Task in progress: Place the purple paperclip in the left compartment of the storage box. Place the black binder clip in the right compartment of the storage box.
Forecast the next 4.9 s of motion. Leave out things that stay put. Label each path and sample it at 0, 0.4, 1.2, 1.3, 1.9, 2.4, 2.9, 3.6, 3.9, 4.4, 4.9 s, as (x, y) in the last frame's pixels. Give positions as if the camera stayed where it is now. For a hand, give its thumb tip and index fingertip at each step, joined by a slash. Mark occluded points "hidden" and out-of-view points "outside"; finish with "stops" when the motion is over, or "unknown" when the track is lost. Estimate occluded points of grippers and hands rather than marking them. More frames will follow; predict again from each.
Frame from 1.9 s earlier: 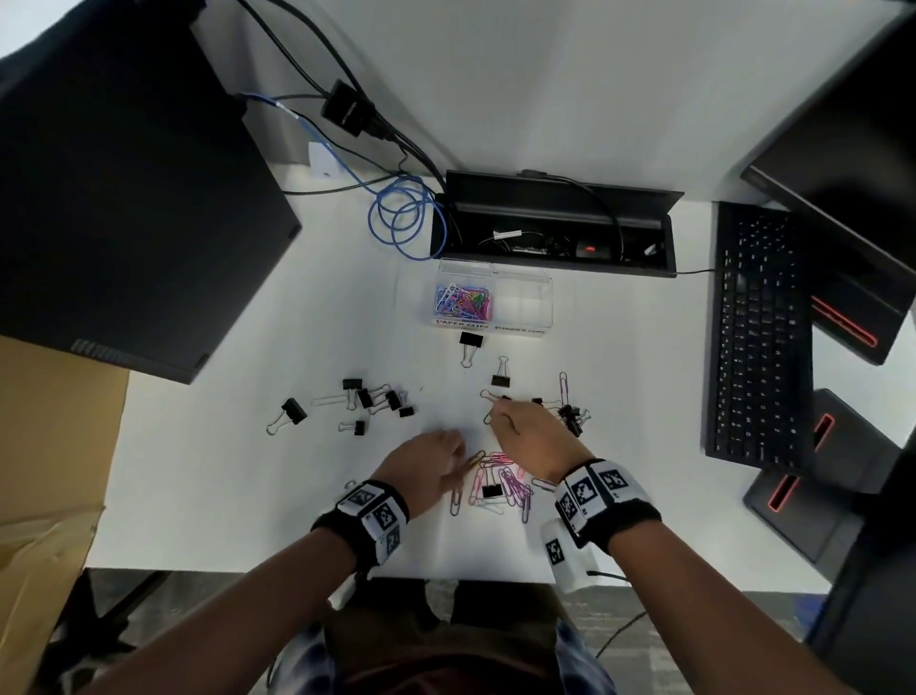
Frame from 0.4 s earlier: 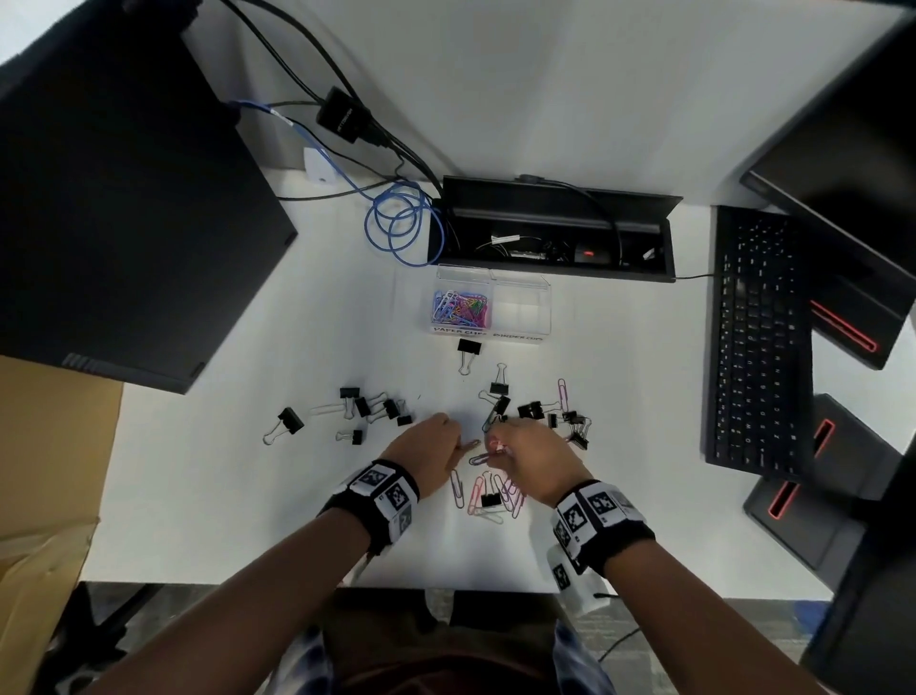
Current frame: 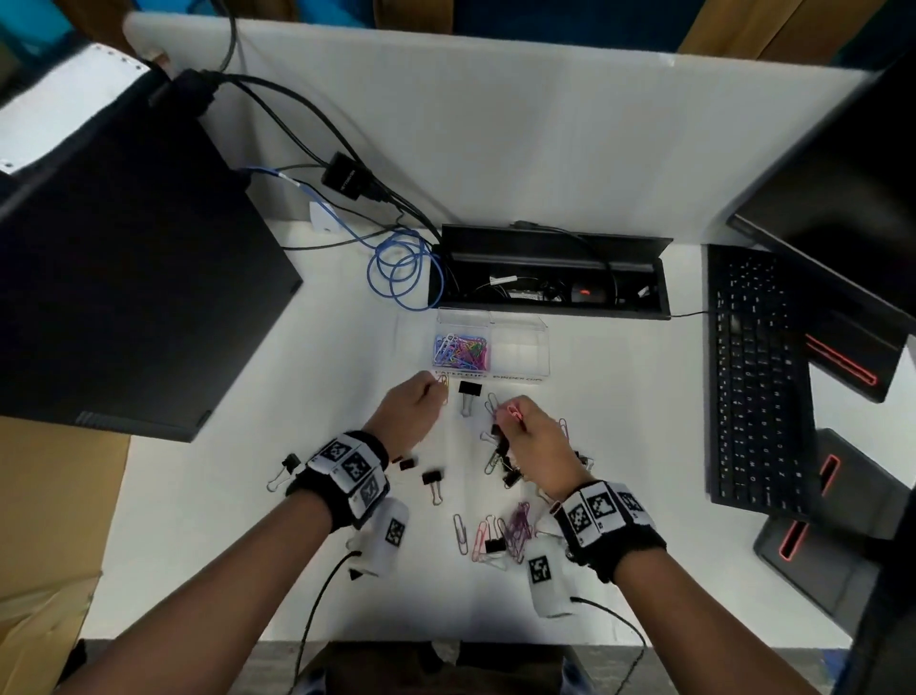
bunch of purple and pink paperclips: (517, 527) (517, 527) (517, 527) (517, 527) (517, 527) (517, 527) (517, 527) (516, 490) (519, 484) (545, 480) (535, 473)
left hand: (441, 385)/(437, 403) (456, 316)/(458, 331) (484, 486)/(510, 452) (483, 482)/(506, 456) (433, 459)/(442, 439) (469, 470)/(468, 465) (488, 529)/(492, 518) (445, 510)/(457, 499) (472, 474)/(475, 473) (454, 486)/(471, 480) (438, 516)/(440, 511)
right hand: (500, 410)/(500, 418) (484, 333)/(473, 342) (555, 456)/(552, 437) (556, 463)/(550, 444) (536, 466)/(523, 446) (542, 451)/(535, 454) (560, 469)/(539, 476) (519, 495)/(531, 503) (521, 496)/(524, 490) (553, 457)/(548, 471) (530, 492)/(526, 485)

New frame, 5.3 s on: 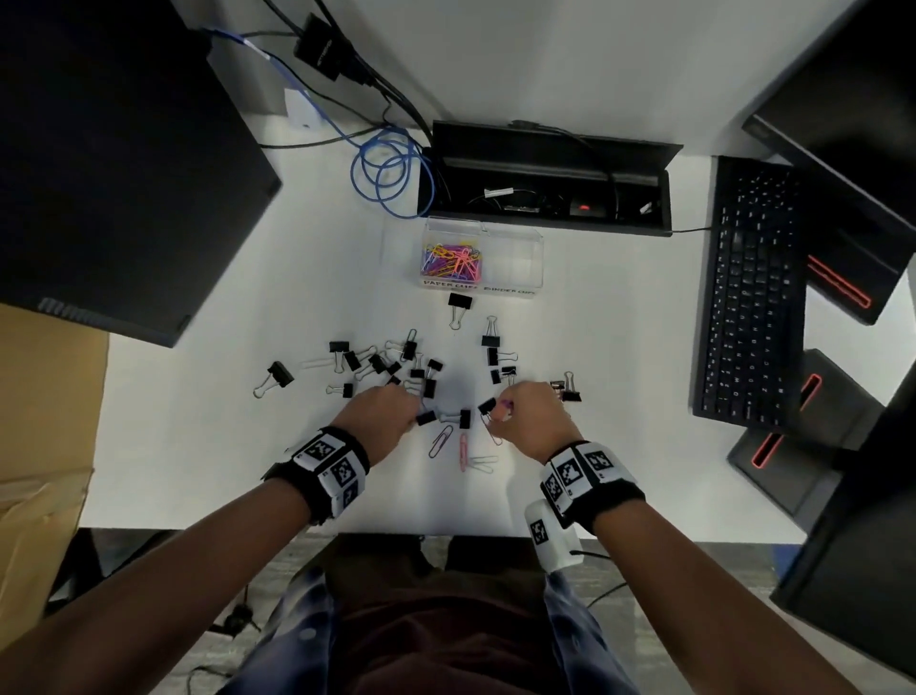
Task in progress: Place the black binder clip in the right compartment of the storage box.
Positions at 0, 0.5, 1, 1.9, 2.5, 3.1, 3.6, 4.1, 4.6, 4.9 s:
bunch of purple and pink paperclips: (502, 407) hidden hidden (452, 257) hidden hidden hidden hidden hidden hidden
left hand: (410, 412)/(409, 416) (399, 416)/(411, 412) (430, 304)/(453, 304) (447, 451)/(463, 434) (472, 434)/(468, 440) (427, 438)/(437, 418) (441, 446)/(434, 442) (450, 434)/(459, 419) (480, 426)/(471, 420) (477, 419)/(472, 425)
right hand: (499, 424)/(506, 427) (487, 413)/(488, 425) (490, 314)/(486, 312) (540, 416)/(539, 410) (541, 428)/(549, 446) (574, 405)/(557, 396) (554, 398)/(552, 398) (542, 390)/(545, 398) (566, 376)/(557, 367) (592, 377)/(581, 383)

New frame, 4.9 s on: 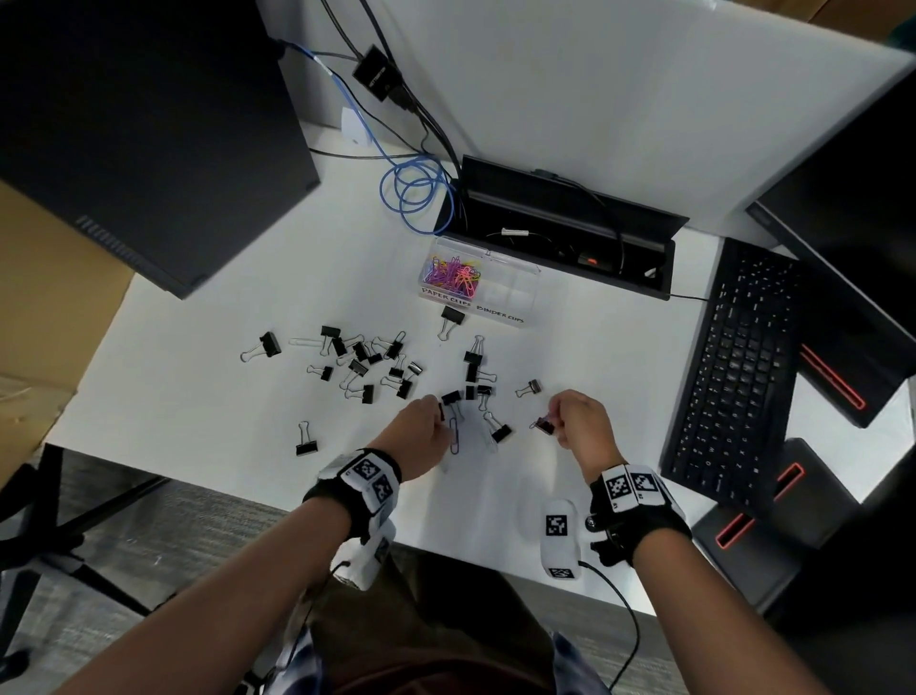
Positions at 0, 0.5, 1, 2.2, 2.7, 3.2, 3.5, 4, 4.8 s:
black binder clip: (544, 426) (543, 423) (531, 426) (526, 439) stops
left hand: (441, 424)/(435, 429) (452, 407)/(451, 422) (456, 425)/(445, 420) (334, 411)/(333, 395) (283, 404)/(284, 402) (361, 406)/(375, 364) (369, 383)/(389, 344) (349, 369)/(350, 364) (372, 380)/(368, 372)
right hand: (563, 410)/(549, 412) (557, 416)/(560, 406) (532, 418)/(538, 411) (462, 422)/(458, 422) (425, 437)/(428, 438) (436, 391)/(419, 364) (431, 413)/(410, 381) (434, 386)/(424, 364) (429, 380)/(412, 375)

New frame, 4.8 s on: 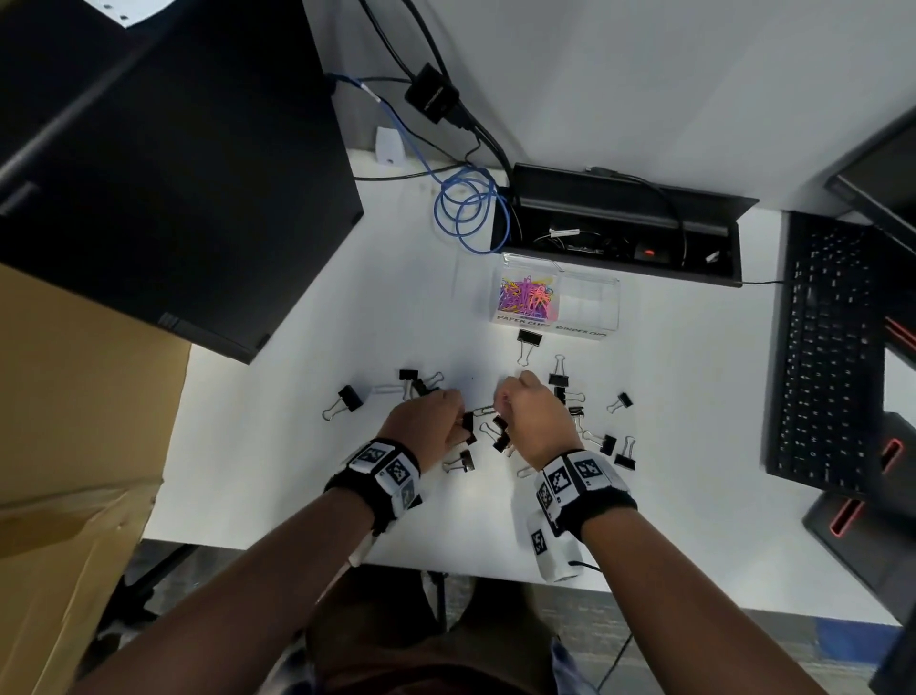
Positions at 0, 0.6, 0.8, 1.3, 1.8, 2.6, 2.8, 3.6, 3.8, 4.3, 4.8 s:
large black binder clip: (348, 400) (348, 400) (348, 400) (348, 400) (348, 400) (388, 398) (372, 388) hidden hidden hidden hidden
green paperclip: hidden (561, 391) (615, 390) hidden hidden hidden hidden hidden hidden hidden hidden
left hand: (466, 422)/(458, 413) (430, 402)/(428, 364) (447, 445)/(457, 397) (528, 461)/(540, 423) (472, 473)/(475, 425) (399, 408)/(390, 403) (376, 411)/(373, 398) (371, 366)/(371, 362) (336, 373)/(354, 362) (342, 429)/(322, 430) (426, 448)/(436, 396)
right hand: (522, 412)/(503, 408) (576, 400)/(567, 389) (621, 408)/(606, 391) (610, 413)/(618, 446) (554, 434)/(553, 401) (523, 428)/(519, 397) (529, 437)/(524, 416) (547, 417)/(557, 405) (525, 433)/(542, 407) (516, 436)/(536, 408) (523, 448)/(505, 403)

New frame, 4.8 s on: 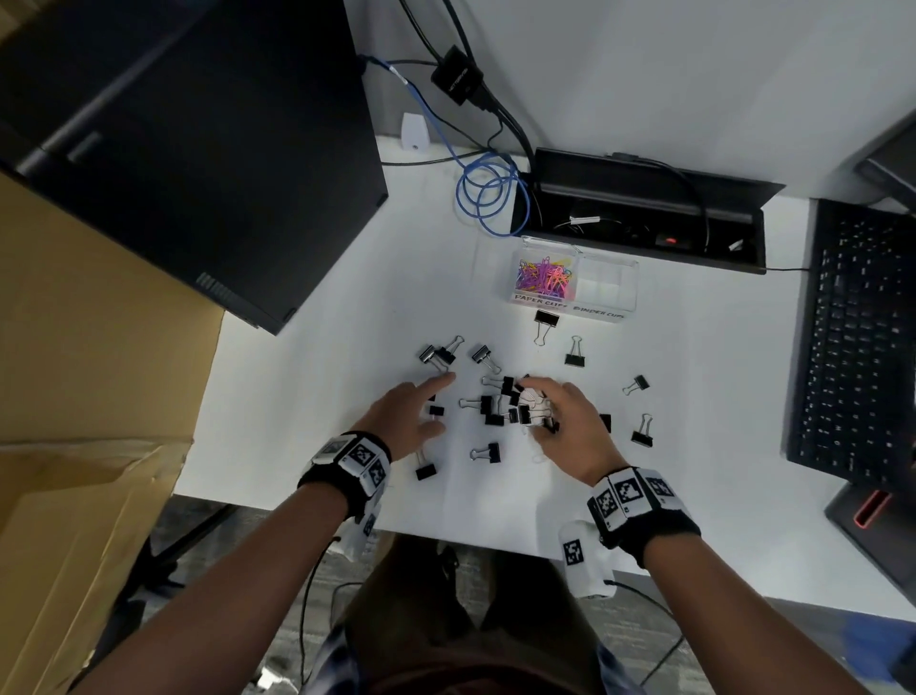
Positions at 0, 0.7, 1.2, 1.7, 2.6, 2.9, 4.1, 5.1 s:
left hand: (442, 421)/(453, 372) (441, 383)/(438, 341) (451, 392)/(453, 379) (433, 369)/(423, 351) (521, 425)/(532, 392) (534, 454)/(548, 421) (535, 409)/(532, 371) (532, 234)/(547, 259)
right hand: (537, 425)/(520, 380) (551, 420)/(542, 380) (576, 431)/(577, 416) (549, 448)/(544, 447) (626, 403)/(632, 403) (646, 413)/(634, 389) (617, 408)/(644, 367) (577, 258)/(559, 265)

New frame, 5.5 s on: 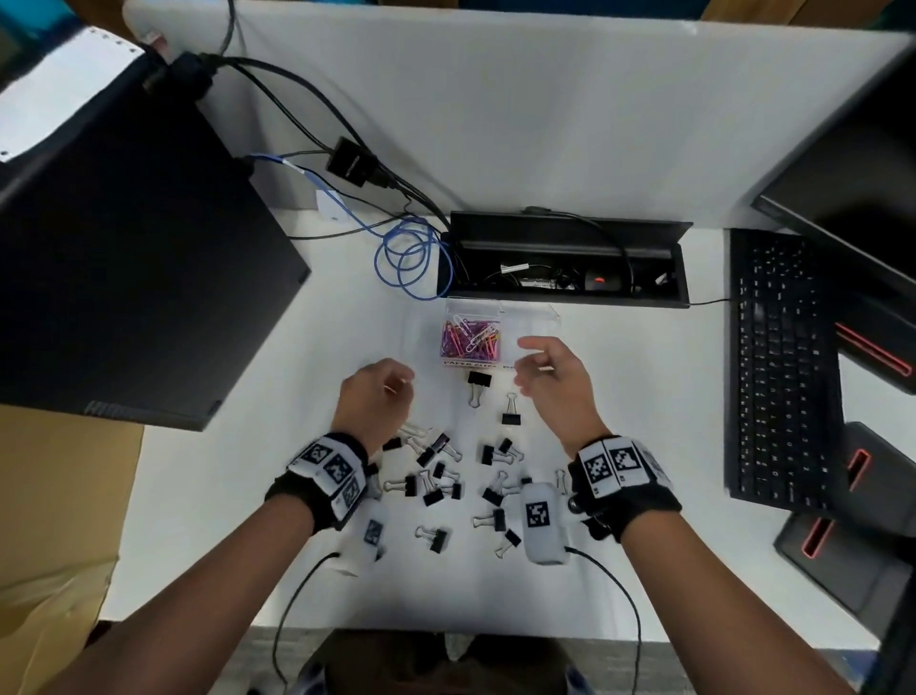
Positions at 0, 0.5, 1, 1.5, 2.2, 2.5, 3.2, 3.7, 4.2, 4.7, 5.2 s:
black binder clip: hidden (561, 497) (541, 487) (521, 478) (521, 450) (520, 448) hidden hidden (526, 455) (529, 452) (519, 446)
left hand: (406, 382)/(414, 378) (416, 410)/(418, 412) (424, 365)/(425, 364) (343, 519)/(331, 471) (362, 511)/(339, 482) (368, 478)/(344, 456) (351, 461)/(352, 463) (375, 470)/(368, 464) (354, 440)/(358, 450) (370, 432)/(368, 439) (403, 422)/(398, 437)
right hand: (524, 363)/(518, 343) (541, 423)/(532, 410) (525, 472)/(549, 443) (524, 470)/(531, 443) (510, 448)/(519, 441) (518, 445)/(512, 439) (494, 444)/(517, 431) (495, 451)/(510, 447) (523, 437)/(515, 439) (492, 447)/(499, 444) (489, 426)/(499, 436)

